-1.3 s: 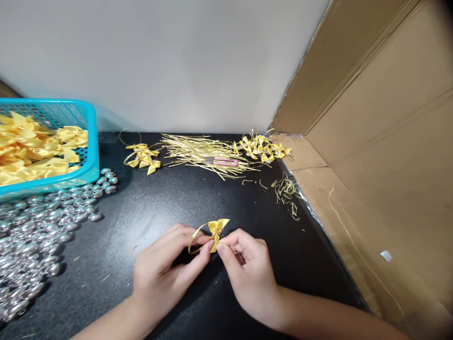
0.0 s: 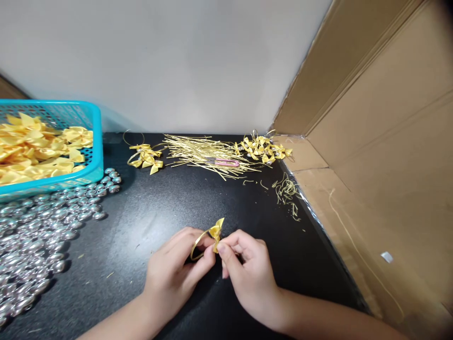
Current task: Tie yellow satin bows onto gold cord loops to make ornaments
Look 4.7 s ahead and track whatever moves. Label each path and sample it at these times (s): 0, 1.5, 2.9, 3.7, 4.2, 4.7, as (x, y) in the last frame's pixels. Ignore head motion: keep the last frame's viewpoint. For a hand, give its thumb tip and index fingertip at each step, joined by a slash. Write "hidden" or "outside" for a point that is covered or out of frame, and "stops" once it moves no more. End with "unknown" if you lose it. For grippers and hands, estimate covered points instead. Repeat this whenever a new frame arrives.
yellow satin bow with gold cord loop: (216, 233) (223, 244) (191, 213) (192, 216) (197, 220) (188, 212)
left hand: (212, 245)/(214, 254) (219, 243)/(224, 242) (192, 210)/(185, 216) (192, 214)/(191, 217) (196, 216)/(193, 216) (189, 207)/(189, 201)
right hand: (218, 246)/(217, 260) (222, 239)/(222, 237) (192, 178)/(196, 181) (188, 186)/(195, 179) (204, 163)/(211, 161) (218, 173)/(218, 172)

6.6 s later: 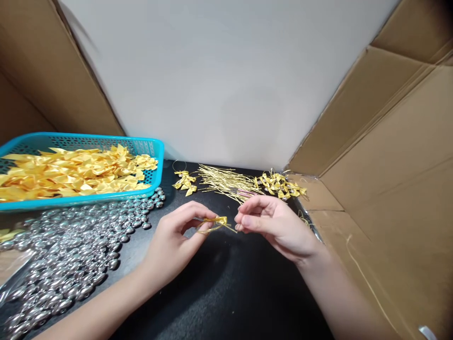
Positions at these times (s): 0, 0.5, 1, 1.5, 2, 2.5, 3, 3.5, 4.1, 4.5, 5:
yellow satin bow with gold cord loop: (219, 222) (225, 228) (225, 234) (227, 236) (221, 236) (220, 235) (219, 230) (219, 224) (214, 217) (211, 214) (215, 222)
left hand: (212, 222)/(217, 223) (226, 237)/(225, 229) (225, 239)/(227, 238) (226, 240)/(226, 238) (224, 231)/(220, 234) (219, 231)/(216, 233) (218, 232)/(216, 232) (216, 227)/(212, 227) (213, 219)/(209, 219) (211, 214)/(207, 215) (210, 224)/(212, 227)
right hand: (236, 222)/(241, 213) (230, 218)/(235, 212) (232, 212)/(236, 206) (234, 208)/(231, 201) (226, 230)/(230, 238) (230, 233)/(234, 243) (222, 241)/(228, 238) (229, 242)/(230, 248) (229, 242)/(237, 255) (245, 252)/(253, 263) (245, 264)/(239, 250)

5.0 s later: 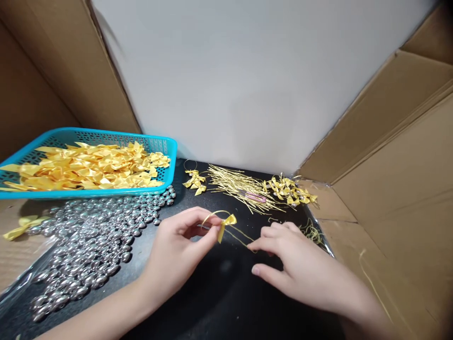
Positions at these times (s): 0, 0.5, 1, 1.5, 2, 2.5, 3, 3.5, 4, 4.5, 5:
yellow satin bow with gold cord loop: (225, 224) (230, 233) (230, 232) (227, 228) (225, 223) (230, 236) (233, 240) (232, 239) (229, 243) (232, 247) (229, 247)
left hand: (221, 226)/(222, 230) (225, 235)/(229, 239) (227, 235)/(227, 235) (223, 228)/(223, 228) (220, 223)/(218, 222) (230, 243)/(235, 239) (221, 245)/(233, 246) (223, 241)/(224, 255) (225, 244)/(226, 260) (225, 244)/(227, 262) (223, 245)/(223, 263)
right hand: (253, 269)/(247, 254) (231, 252)/(228, 250) (236, 241)/(235, 255) (241, 252)/(245, 267) (262, 266)/(271, 283) (238, 229)/(234, 227) (238, 242)/(239, 233) (238, 244)/(238, 240) (237, 253)/(235, 250) (236, 250)/(237, 246) (236, 249)/(229, 258)

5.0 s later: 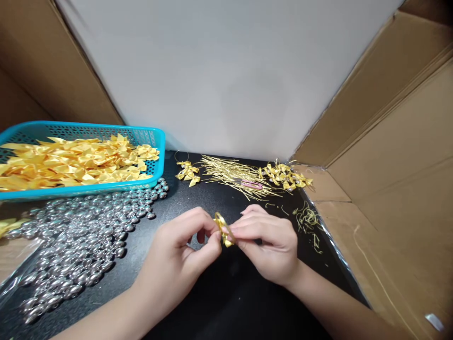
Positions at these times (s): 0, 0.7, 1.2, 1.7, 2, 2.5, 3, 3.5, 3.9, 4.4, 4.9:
yellow satin bow with gold cord loop: (224, 232) (227, 228) (226, 227) (225, 227) (224, 228) (227, 227) (226, 227) (222, 231) (221, 233) (225, 225) (220, 223)
left hand: (218, 231)/(219, 249) (219, 228)/(221, 229) (218, 229)/(219, 233) (218, 227)/(219, 231) (218, 227)/(217, 236) (220, 227)/(214, 235) (226, 221)/(220, 234) (226, 218)/(220, 235) (224, 227)/(219, 242) (219, 226)/(215, 238) (214, 217)/(210, 230)
right hand: (231, 234)/(224, 243) (235, 230)/(228, 233) (234, 232)/(226, 239) (234, 230)/(231, 240) (232, 231)/(226, 239) (233, 223)/(230, 223) (234, 227)/(228, 228) (235, 226)/(232, 224) (234, 227)/(230, 227) (232, 232)/(220, 234) (230, 229)/(227, 239)

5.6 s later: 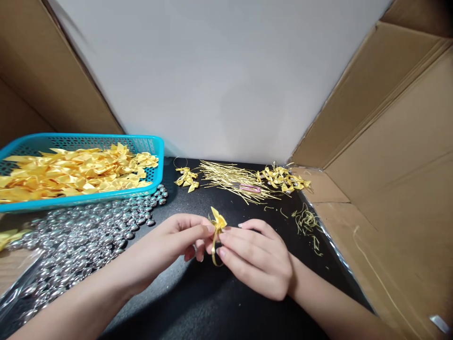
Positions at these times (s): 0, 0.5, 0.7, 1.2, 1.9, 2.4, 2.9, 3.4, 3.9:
yellow satin bow with gold cord loop: (218, 224) (216, 226) (221, 236) (223, 245) (219, 249) (218, 234) (223, 240) (223, 235) (227, 230)
left hand: (218, 229)/(213, 250) (223, 235)/(219, 257) (213, 229)/(218, 259) (213, 236)/(214, 242) (215, 239)/(211, 256) (216, 235)/(212, 246) (221, 234)/(216, 249) (224, 234)/(219, 252) (221, 232)/(219, 247)
right hand: (231, 261)/(222, 257) (230, 246)/(220, 248) (234, 241)/(226, 248) (236, 241)/(229, 248) (230, 246)/(224, 256) (227, 246)/(218, 248) (226, 241)/(227, 248) (232, 245)/(222, 249) (229, 249)/(228, 249)

